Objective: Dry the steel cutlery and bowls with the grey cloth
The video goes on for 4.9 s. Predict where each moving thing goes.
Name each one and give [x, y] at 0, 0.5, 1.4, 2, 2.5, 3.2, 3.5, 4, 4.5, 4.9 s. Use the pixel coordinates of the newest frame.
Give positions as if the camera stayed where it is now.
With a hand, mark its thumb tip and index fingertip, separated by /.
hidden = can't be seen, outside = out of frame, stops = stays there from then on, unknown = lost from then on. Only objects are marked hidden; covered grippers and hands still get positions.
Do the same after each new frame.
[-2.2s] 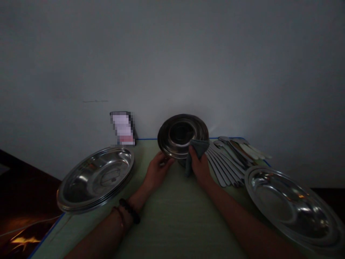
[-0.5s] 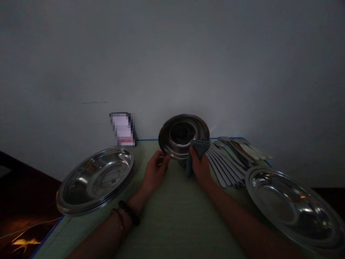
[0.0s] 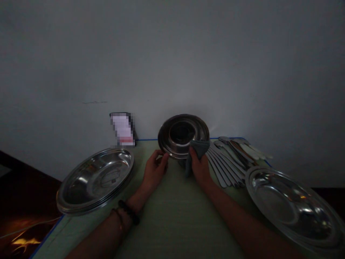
left hand: [170, 155]/[168, 157] [170, 154]/[168, 157] [177, 159]/[175, 158] [174, 157]/[171, 158] [173, 155]/[170, 158] [178, 161]/[176, 161] [173, 156]/[171, 157] [173, 156]/[171, 157] [173, 155]/[169, 157] [178, 161]/[176, 160]

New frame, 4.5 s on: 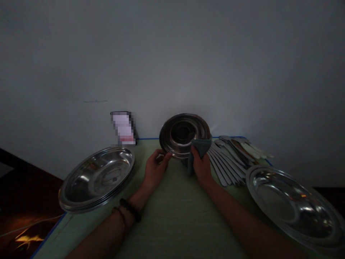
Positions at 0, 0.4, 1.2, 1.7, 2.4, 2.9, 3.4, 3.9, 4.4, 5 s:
small steel bowl: [184, 135] [181, 137] [183, 136] [184, 135] [180, 136] [183, 135] [172, 143] [175, 150] [174, 149] [175, 155]
grey cloth: [199, 150] [197, 150] [199, 150] [200, 150] [197, 149] [199, 149] [193, 149] [194, 142] [183, 150] [174, 156]
left hand: [173, 154]/[170, 156] [179, 160]/[177, 159] [175, 156]/[171, 157] [173, 154]/[170, 156] [176, 159]/[175, 160] [175, 157]/[173, 159] [166, 151]/[166, 147] [175, 162]/[175, 151] [163, 148]/[166, 142] [158, 147]/[174, 150]
right hand: [192, 146]/[189, 149] [191, 147]/[187, 149] [192, 146]/[188, 147] [193, 146]/[189, 148] [190, 147]/[187, 147] [191, 146]/[189, 147] [187, 149]/[185, 148] [193, 148]/[201, 135] [182, 163]/[177, 148] [168, 172]/[155, 164]

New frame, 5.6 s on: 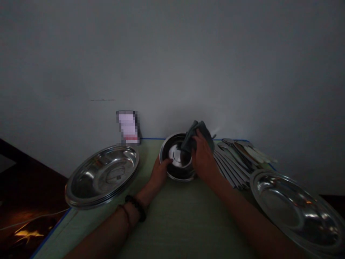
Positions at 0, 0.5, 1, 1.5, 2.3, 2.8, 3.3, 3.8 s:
small steel bowl: [178, 156] [185, 164] [180, 153] [184, 155] [181, 150] [188, 154] [187, 152] [185, 153]
grey cloth: [196, 135] [196, 145] [196, 154] [204, 148] [202, 149] [205, 151] [204, 151] [200, 154]
left hand: [171, 158]/[171, 150] [176, 168]/[180, 157] [171, 154]/[171, 146] [173, 155]/[171, 153] [173, 155]/[173, 158] [179, 161]/[175, 150] [174, 154]/[175, 156] [176, 157]/[178, 165]
right hand: [195, 149]/[191, 137] [195, 147]/[194, 138] [191, 152]/[193, 149] [197, 149]/[200, 147] [201, 153]/[197, 149] [198, 148]/[198, 147] [195, 151]/[196, 147] [194, 151]/[195, 154]

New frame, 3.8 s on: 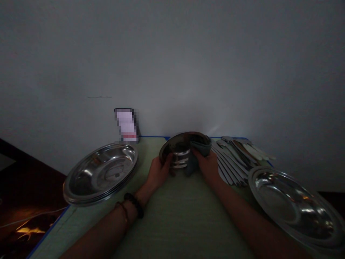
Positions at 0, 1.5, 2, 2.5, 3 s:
grey cloth: [198, 152] [197, 151] [201, 149] [205, 146] [198, 151]
left hand: [174, 154]/[177, 162] [178, 155]/[178, 151] [174, 152]/[172, 149] [173, 151]/[174, 150] [178, 153]/[178, 152]
right hand: [193, 148]/[194, 151] [190, 149]/[191, 149] [194, 148]/[196, 145] [195, 147]/[198, 143] [192, 149]/[192, 147]

